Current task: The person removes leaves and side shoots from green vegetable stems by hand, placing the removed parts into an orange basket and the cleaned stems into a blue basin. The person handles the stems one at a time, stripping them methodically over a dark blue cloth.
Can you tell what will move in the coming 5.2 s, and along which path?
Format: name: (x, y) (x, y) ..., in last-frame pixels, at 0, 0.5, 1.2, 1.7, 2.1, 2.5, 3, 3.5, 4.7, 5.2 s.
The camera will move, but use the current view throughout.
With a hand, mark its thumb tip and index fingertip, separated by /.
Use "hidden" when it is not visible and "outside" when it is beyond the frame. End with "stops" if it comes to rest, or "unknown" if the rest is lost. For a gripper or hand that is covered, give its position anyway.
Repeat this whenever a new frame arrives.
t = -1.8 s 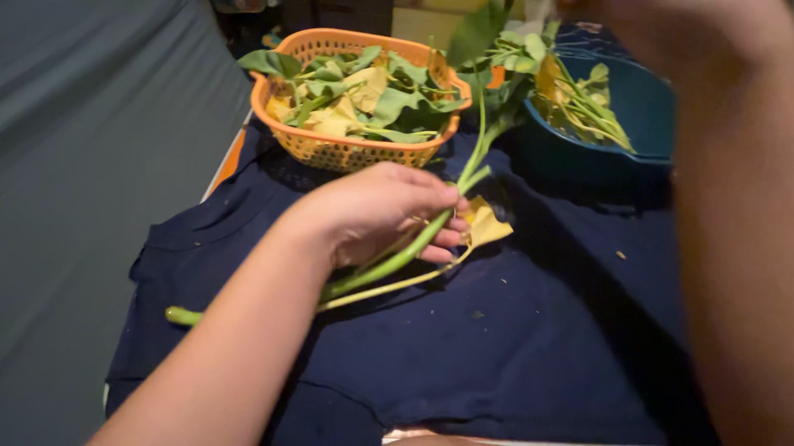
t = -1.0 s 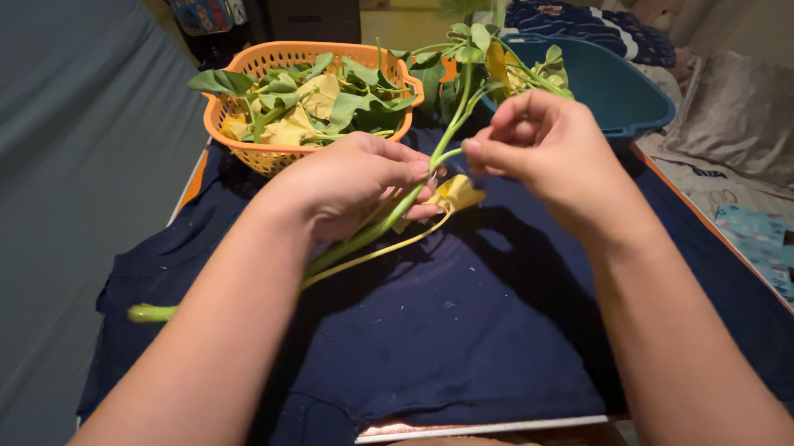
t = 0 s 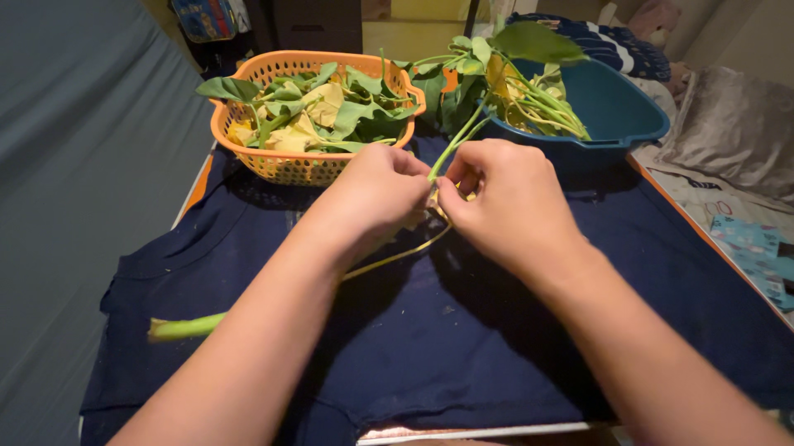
long green vegetable stem: (424, 188) (415, 194) (390, 244) (385, 255) (380, 236) (405, 228) (423, 186) (460, 165) (454, 157) (475, 170)
green leaf: (536, 43) (538, 45) (428, 65) (408, 80) (402, 36) (434, 30) (584, 166) (564, 213) (543, 215) (518, 211)
broad yellow leaf: (455, 205) (454, 202) (439, 211) (433, 218) (435, 211) (456, 211) (461, 191) (459, 195) (453, 204) (483, 219)
left hand: (430, 188)/(431, 194) (423, 187)/(431, 186) (405, 223)/(415, 226) (398, 234)/(411, 240) (393, 206)/(412, 212) (415, 200)/(426, 202) (421, 194)/(421, 182) (455, 165)/(453, 186) (446, 159)/(438, 164) (470, 176)/(460, 175)
right hand: (441, 183)/(454, 182) (450, 189)/(457, 196) outside/(494, 2) (395, 83)/(394, 71) (480, 33)/(470, 24) (568, 88)/(554, 81) (580, 108)/(549, 146) (546, 189)/(530, 188) (523, 169)/(511, 178) (505, 162)/(517, 158)

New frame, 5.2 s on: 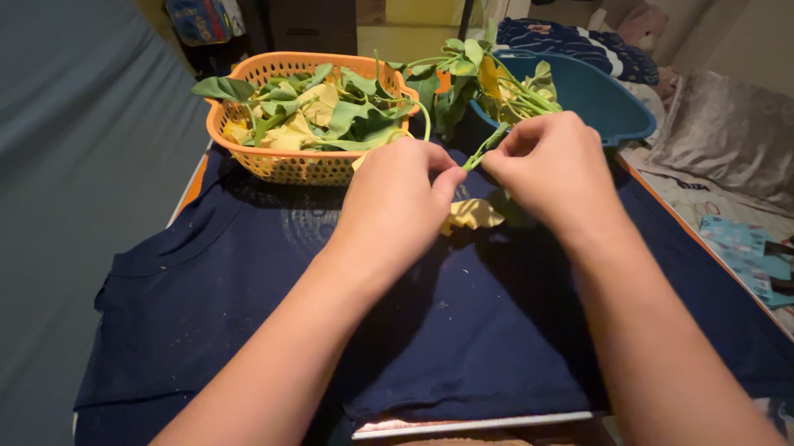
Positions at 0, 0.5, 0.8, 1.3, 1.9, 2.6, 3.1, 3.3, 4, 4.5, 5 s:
long green vegetable stem: (466, 167) (451, 174) (469, 198) (441, 211) (422, 215) (350, 235) (454, 142) (452, 151) (450, 161) (444, 167) (367, 265)
green leaf: (509, 208) (541, 183) (548, 138) (442, 33) (354, 115) (354, 115) hidden hidden hidden hidden hidden
broad yellow leaf: (474, 214) (449, 200) (487, 208) (479, 248) (466, 255) (456, 191) (465, 200) (467, 192) (466, 201) (464, 202) (493, 232)
left hand: (461, 173)/(451, 172) (442, 178)/(437, 184) (460, 201)/(459, 213) (434, 220)/(439, 219) (419, 224)/(430, 221) (423, 161)/(431, 167) (447, 150)/(447, 138) (446, 159)/(445, 150) (445, 168)/(440, 165) (437, 170)/(437, 168) (450, 205)/(454, 202)
right hand: (496, 161)/(508, 157) (556, 139)/(551, 146) (614, 120)/(607, 127) (495, 36)/(497, 29) (371, 115)/(368, 103) (540, 73)/(534, 59) (492, 153)/(503, 142) (480, 151)/(488, 147) (472, 163)/(483, 160) (466, 179)/(475, 178) (456, 48)/(458, 43)

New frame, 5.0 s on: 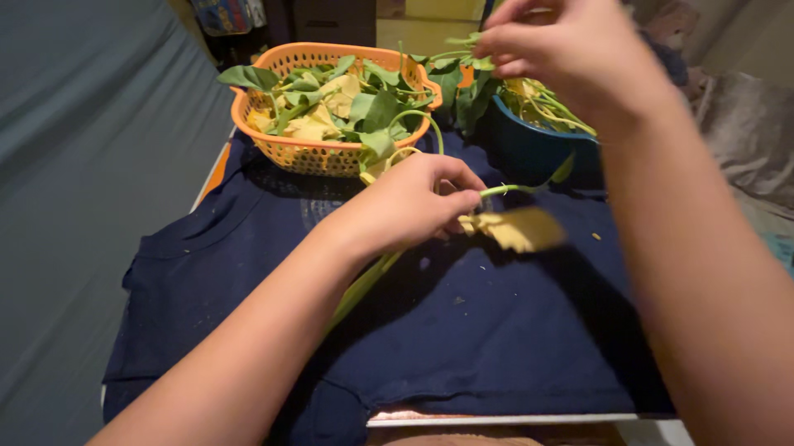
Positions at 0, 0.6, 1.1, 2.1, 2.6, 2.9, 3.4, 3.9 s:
long green vegetable stem: (390, 258) (382, 264) (403, 224) (371, 161) (452, 226) (443, 211) (408, 159) (408, 153)
broad yellow leaf: (519, 229) (518, 238) (515, 180) (550, 227) (542, 239) (535, 243) (544, 246) (555, 247)
left hand: (476, 201)/(480, 198) (459, 210)/(467, 200) (451, 145)/(457, 140) (406, 23)/(415, 11) (436, 113)/(445, 118) (442, 230)/(443, 245) (421, 124)/(447, 139) (423, 122)/(444, 139)
right hand: (490, 42)/(491, 37) (425, 94)/(412, 78) (599, 21)/(592, 20) (537, 190)/(519, 184) (524, 179)/(520, 189) (520, 178)/(517, 190) (550, 171)/(532, 181) (547, 168)/(531, 179)

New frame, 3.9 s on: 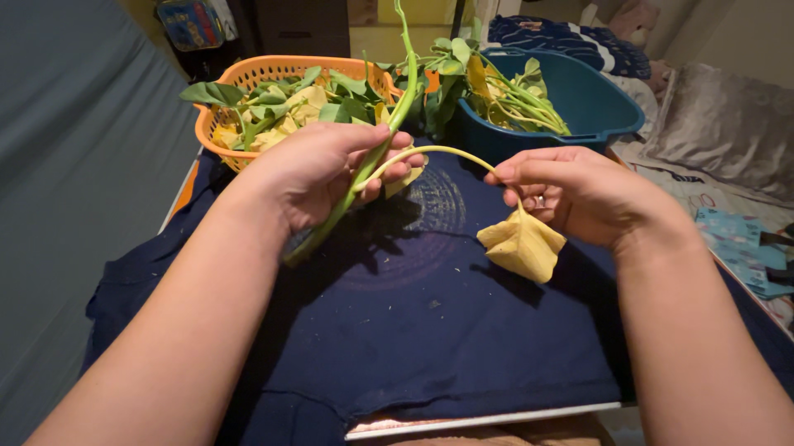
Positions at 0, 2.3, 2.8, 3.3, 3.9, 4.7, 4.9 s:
long green vegetable stem: (372, 161) (393, 194) (372, 209) (377, 189) (402, 186) (400, 190) (406, 185)
broad yellow leaf: (522, 245) hidden (250, 59) (281, 91) stops
thin yellow stalk piece: hidden hidden hidden (432, 181) (461, 177) (484, 215) (482, 217)
short yellow stalk piece: hidden hidden hidden (374, 224) (399, 196) (398, 202) hidden
left hand: (384, 130)/(407, 145) (395, 210)/(402, 221) (371, 228)/(377, 234) (375, 205)/(380, 215) (416, 156)/(430, 181) (411, 170)/(418, 186) (420, 180)/(416, 195)

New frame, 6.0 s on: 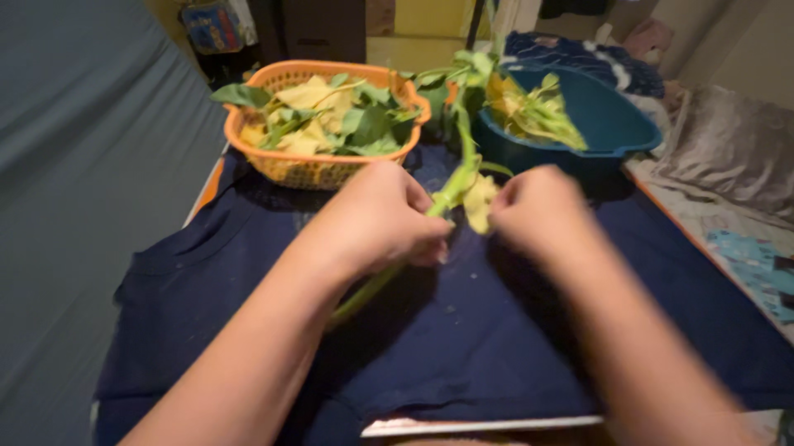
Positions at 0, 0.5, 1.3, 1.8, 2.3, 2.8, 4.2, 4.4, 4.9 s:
long green vegetable stem: (438, 207) (421, 216) (398, 198) (427, 179) (447, 188) (453, 185) (448, 206) (443, 206) (402, 185)
short yellow stalk piece: hidden (428, 231) (408, 207) (436, 181) (454, 200) (453, 212) (444, 144) (432, 72) hidden
left hand: (434, 232)/(426, 243) (428, 235)/(418, 234) (399, 208)/(397, 219) (407, 189)/(439, 173) (425, 215)/(437, 224) (431, 218)/(437, 230) (422, 247)/(424, 243) (415, 247)/(419, 247) (385, 205)/(397, 216)
right hand: (489, 199)/(501, 202) (487, 85)/(482, 81) (413, 97)/(387, 86) (472, 151)/(470, 148) (474, 194)/(469, 182) (453, 223)/(453, 207) (482, 111)/(475, 98) (460, 50)/(464, 35) (362, 99)/(364, 90)

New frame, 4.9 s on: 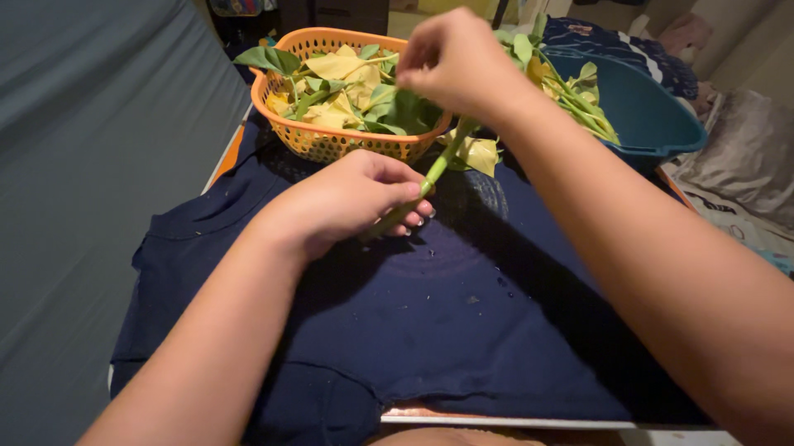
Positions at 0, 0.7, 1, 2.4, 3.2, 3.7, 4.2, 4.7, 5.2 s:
long green vegetable stem: (437, 170) (400, 108) (402, 99) (392, 141) (394, 164) (407, 202) (458, 204) (446, 147) (435, 154)
wilted yellow-green leaf: hidden (549, 161) (560, 155) (522, 195) (547, 215) (559, 215) (576, 222) (575, 206) (568, 143)
left hand: (419, 190)/(429, 202) (368, 129)/(394, 146) (369, 122)/(392, 145) (427, 91)/(430, 113) (432, 127)/(436, 142) (475, 145)/(467, 165) (516, 176)/(496, 196) (463, 145)/(459, 170) (461, 140)/(449, 170)
right hand: (400, 76)/(403, 66) (566, 96)/(556, 87) (594, 78)/(571, 78) (547, 135)/(536, 146) (540, 166)/(533, 174) (548, 157)/(555, 161) (562, 159)/(570, 161) (597, 155)/(594, 159) (623, 107)/(613, 106)

